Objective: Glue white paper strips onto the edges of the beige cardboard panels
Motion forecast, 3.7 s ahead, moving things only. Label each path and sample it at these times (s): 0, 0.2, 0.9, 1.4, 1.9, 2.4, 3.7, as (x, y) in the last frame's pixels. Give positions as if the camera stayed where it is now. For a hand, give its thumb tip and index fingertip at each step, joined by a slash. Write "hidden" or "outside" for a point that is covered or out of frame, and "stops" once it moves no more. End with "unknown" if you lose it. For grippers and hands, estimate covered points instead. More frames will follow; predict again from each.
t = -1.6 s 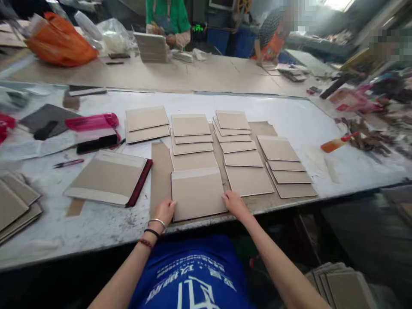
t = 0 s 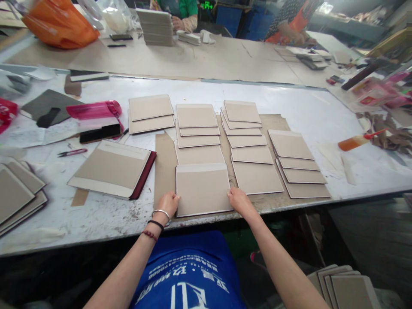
left hand: (178, 197)/(178, 202) (180, 195)/(178, 202) (179, 196)/(178, 202) (180, 196)/(178, 202) (183, 196)/(179, 201) (179, 196)/(177, 196) (204, 204)/(203, 189)

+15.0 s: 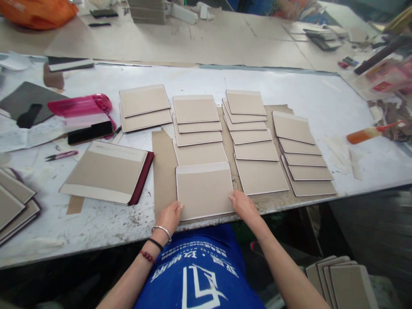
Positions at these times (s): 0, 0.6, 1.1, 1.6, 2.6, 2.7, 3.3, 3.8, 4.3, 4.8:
left hand: (181, 206)/(180, 213) (181, 206)/(180, 212) (181, 206)/(181, 212) (181, 206)/(180, 213) (181, 206)/(180, 212) (181, 206)/(181, 212) (181, 206)/(181, 212) (180, 206)/(180, 212) (180, 207)/(180, 211) (181, 208)/(196, 200)

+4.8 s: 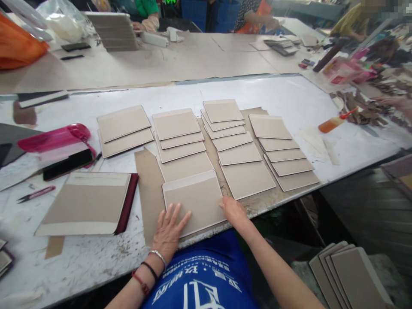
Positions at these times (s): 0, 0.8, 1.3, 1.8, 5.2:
beige cardboard sheet: (195, 206) (192, 205) (202, 191) (193, 206) (270, 120)
white-faced panel with dark edge: (194, 202) (189, 203) (197, 189) (192, 204) hidden
left hand: (172, 226)/(187, 214) (199, 211)/(202, 197) unknown
right hand: (222, 205)/(223, 205) (214, 198)/(216, 191) (200, 195)/(198, 184) (217, 190)/(217, 182) unknown

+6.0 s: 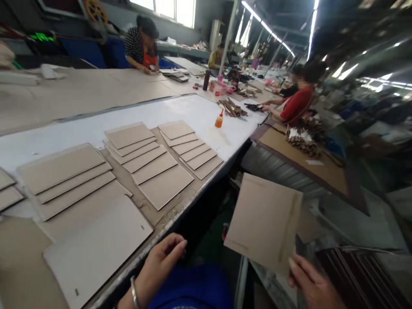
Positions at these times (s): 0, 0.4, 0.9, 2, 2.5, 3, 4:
beige cardboard sheet: (265, 223) (148, 213) (89, 258) (108, 246) (111, 245) stops
left hand: (189, 243)/(185, 251) (89, 212)/(119, 224) outside (68, 278)/(71, 289) (69, 279)/(76, 286) (70, 279)/(75, 287) (73, 277)/(76, 285)
right hand: (282, 254)/(276, 252) (190, 225)/(183, 217) (155, 223)/(152, 212) (144, 219)/(148, 221) stops

